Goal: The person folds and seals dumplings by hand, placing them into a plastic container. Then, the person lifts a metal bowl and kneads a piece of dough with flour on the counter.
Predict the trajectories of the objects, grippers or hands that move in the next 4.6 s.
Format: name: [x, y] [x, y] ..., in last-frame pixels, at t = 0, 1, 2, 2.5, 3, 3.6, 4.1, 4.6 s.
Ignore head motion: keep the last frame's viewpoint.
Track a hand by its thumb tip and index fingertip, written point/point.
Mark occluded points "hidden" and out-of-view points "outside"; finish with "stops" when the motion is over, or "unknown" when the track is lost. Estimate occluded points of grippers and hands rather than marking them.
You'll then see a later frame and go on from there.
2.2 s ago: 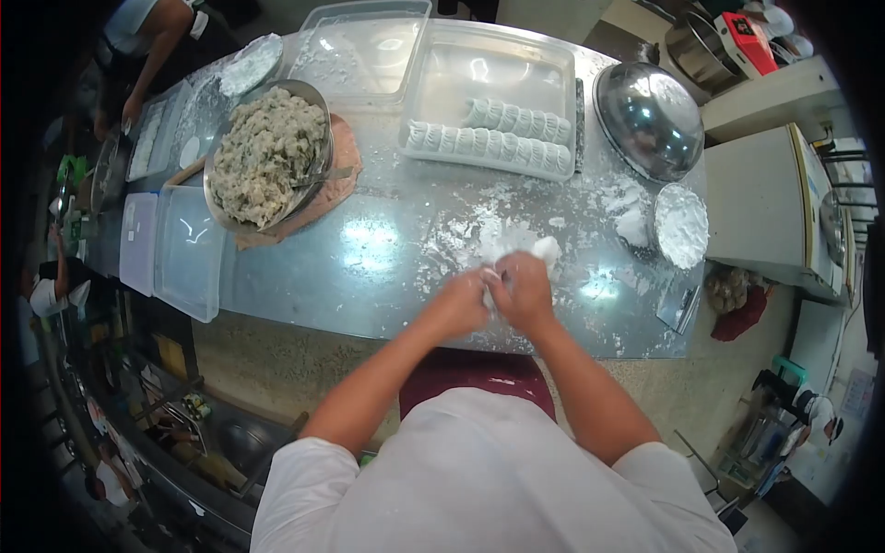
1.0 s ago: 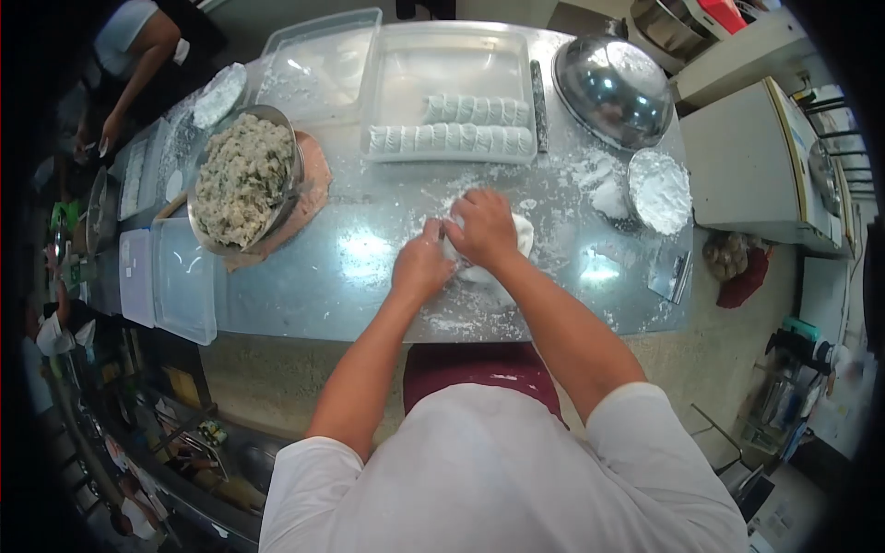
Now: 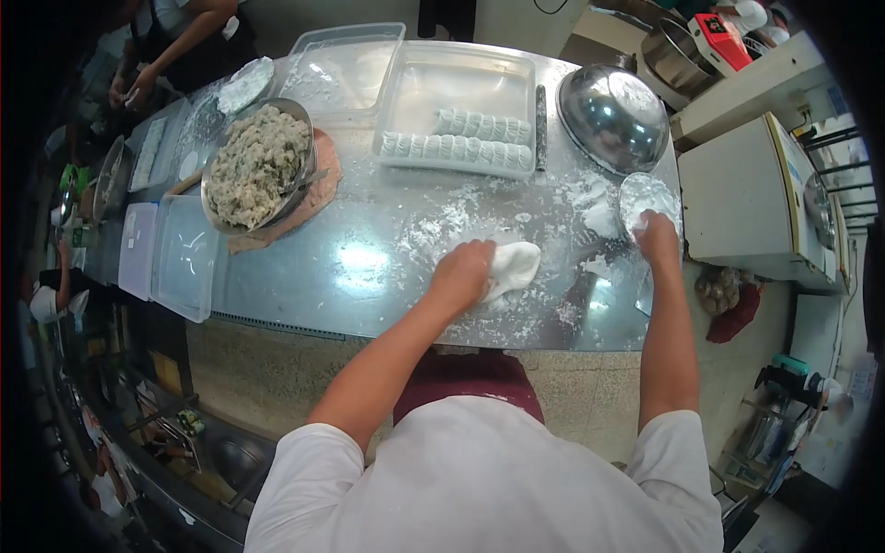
white dough: [503, 270] [463, 261] [470, 260] [481, 257] [476, 248] [470, 280] [486, 279] [491, 258]
left hand: [493, 276]/[493, 247] [452, 275]/[437, 235] [466, 258]/[453, 225] [456, 275]/[443, 233] [441, 253]/[430, 230] [452, 294]/[449, 249] [462, 300]/[451, 256] [491, 250]/[490, 200]
right hand: [639, 225]/[644, 210] [451, 227]/[458, 208] [484, 228]/[476, 221] [451, 238]/[459, 230] [451, 219]/[456, 208] [453, 267]/[458, 250] [450, 264]/[460, 256] [552, 225]/[548, 217]

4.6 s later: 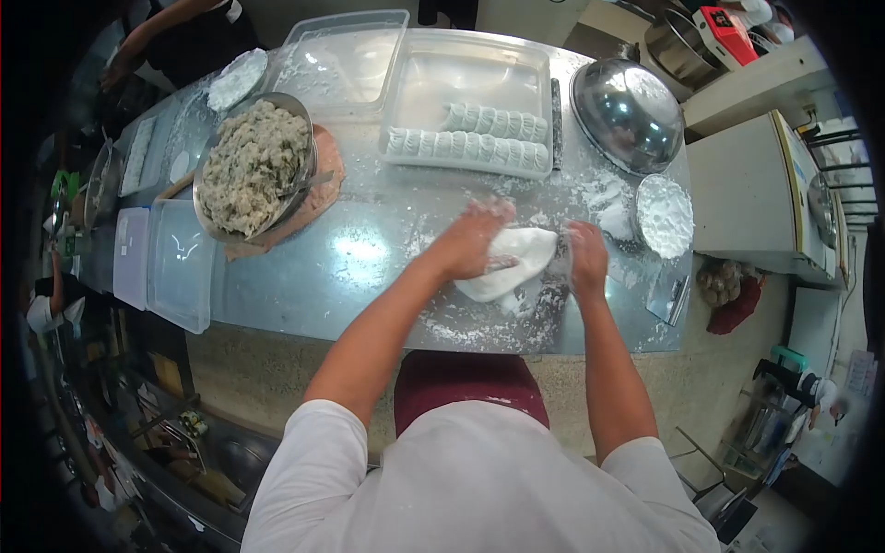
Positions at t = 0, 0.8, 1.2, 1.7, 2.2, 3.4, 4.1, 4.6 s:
white dough: [506, 263] [478, 288] [489, 293] [485, 264] [488, 273] [482, 294] [487, 276] [474, 276]
left hand: [506, 254]/[506, 202] [467, 293]/[454, 253] [468, 299]/[466, 255] [466, 266]/[447, 227] [450, 292]/[443, 259] [481, 307]/[480, 267] [460, 299]/[443, 255] [474, 280]/[456, 246]
right hand: [569, 229]/[564, 220] [464, 249]/[466, 237] [462, 284]/[467, 272] [523, 226]/[532, 205] [452, 246]/[459, 235] [467, 286]/[471, 264] [448, 255]/[453, 247] [481, 251]/[495, 221]

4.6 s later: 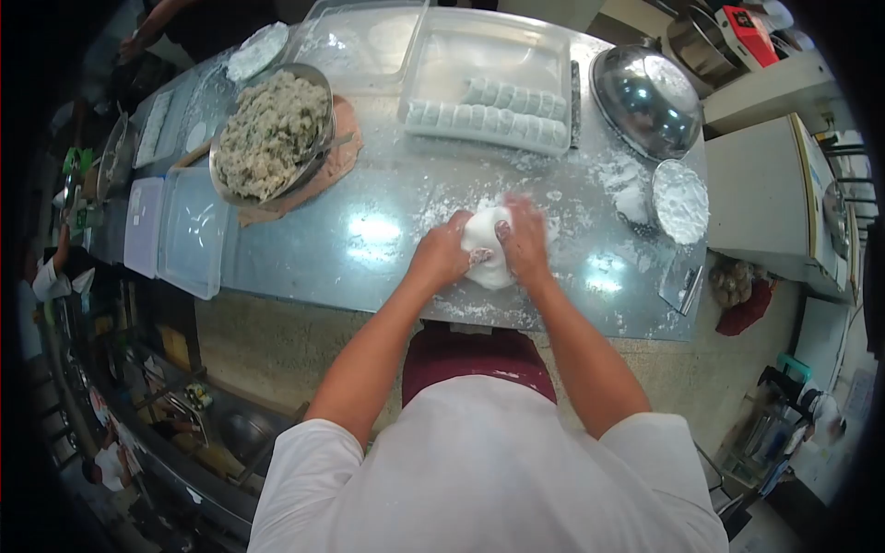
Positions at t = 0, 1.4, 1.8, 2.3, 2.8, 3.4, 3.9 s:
white dough: [488, 247] [487, 245] [502, 250] [500, 242] [485, 234] [486, 237] [491, 225]
left hand: [488, 252]/[471, 217] [484, 253]/[471, 214] [483, 270]/[468, 222] [481, 260]/[467, 220] [484, 242]/[470, 206] [471, 250]/[466, 202] [455, 230]/[444, 197]
right hand: [496, 222]/[511, 195] [501, 220]/[516, 198] [473, 222]/[481, 204] [472, 221]/[482, 215] [496, 214]/[508, 187] [471, 226]/[479, 205] [455, 194]/[462, 182]

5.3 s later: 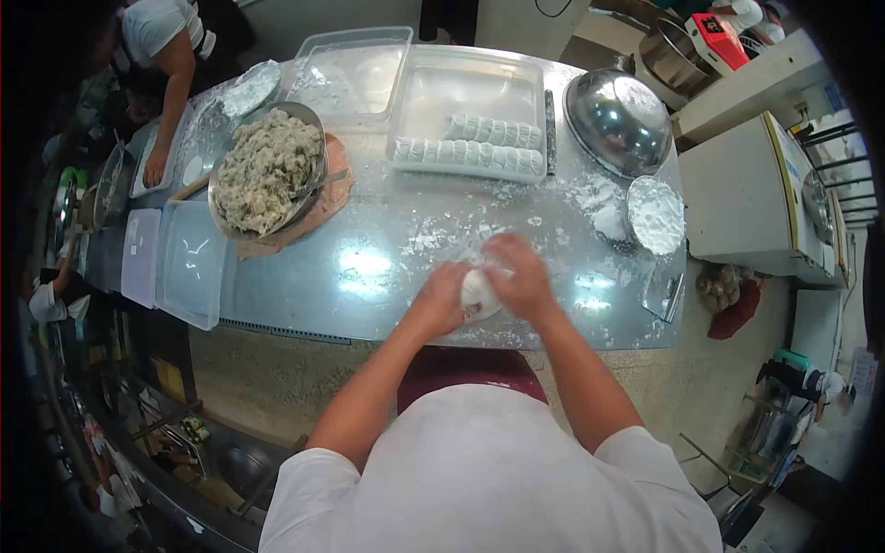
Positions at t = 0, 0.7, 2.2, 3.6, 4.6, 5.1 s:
white dough: [480, 292] [464, 287] [488, 280] [458, 271] [457, 261] [458, 284]
left hand: [472, 302]/[470, 266] [460, 295]/[454, 267] [472, 301]/[459, 268] [452, 281]/[437, 248] [437, 286]/[408, 245] [457, 288]/[445, 253]
right hand: [489, 262]/[494, 242] [575, 236]/[581, 222] [462, 277]/[470, 271] [443, 256]/[449, 238] [425, 237]/[430, 228] [457, 270]/[459, 254]

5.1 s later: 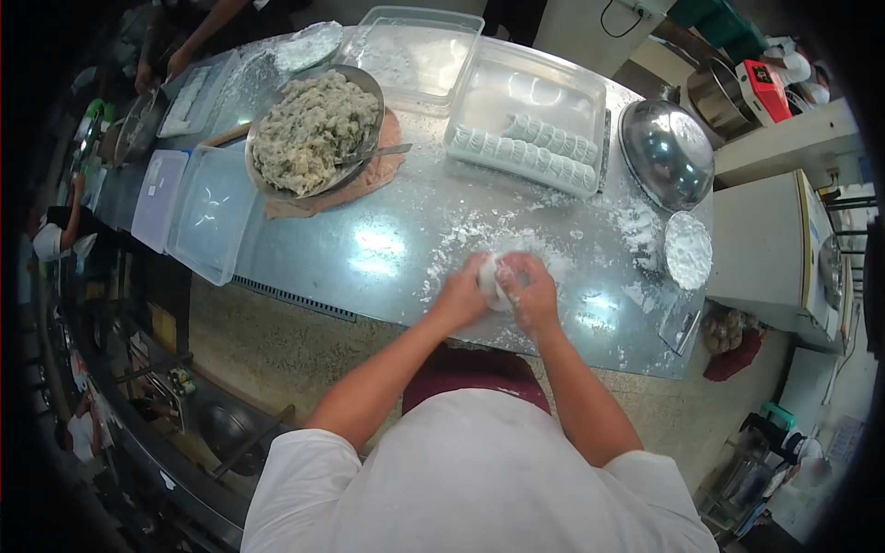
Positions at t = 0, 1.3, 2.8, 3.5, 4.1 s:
white dough: [496, 282] [503, 267] [499, 288] [495, 299] [505, 310]
left hand: [493, 286]/[486, 249] [469, 280]/[464, 246] [488, 291]/[496, 256] [480, 298]/[495, 274] [492, 312]/[503, 285]
right hand: [501, 268]/[503, 253] [471, 241]/[485, 241] [507, 258]/[516, 257] [495, 311]/[508, 284] [509, 329]/[518, 306]

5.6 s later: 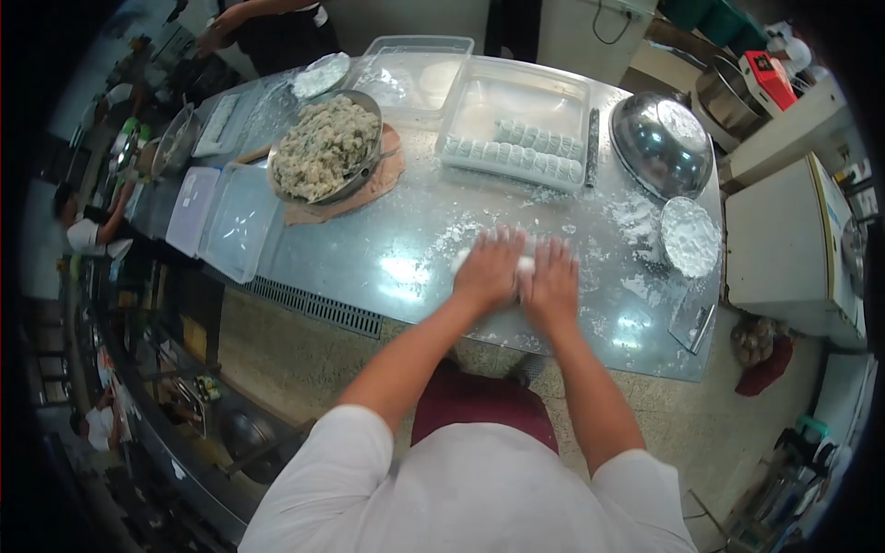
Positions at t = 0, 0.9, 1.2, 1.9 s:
white dough: [517, 264] [503, 302] [502, 314] [503, 305]
left hand: [520, 267]/[516, 228] [486, 200]/[490, 195] [512, 343]/[509, 302] [507, 336]/[509, 295]
right hand: [521, 270]/[542, 240] [495, 332]/[508, 295] [499, 343]/[508, 311] [518, 333]/[530, 300]

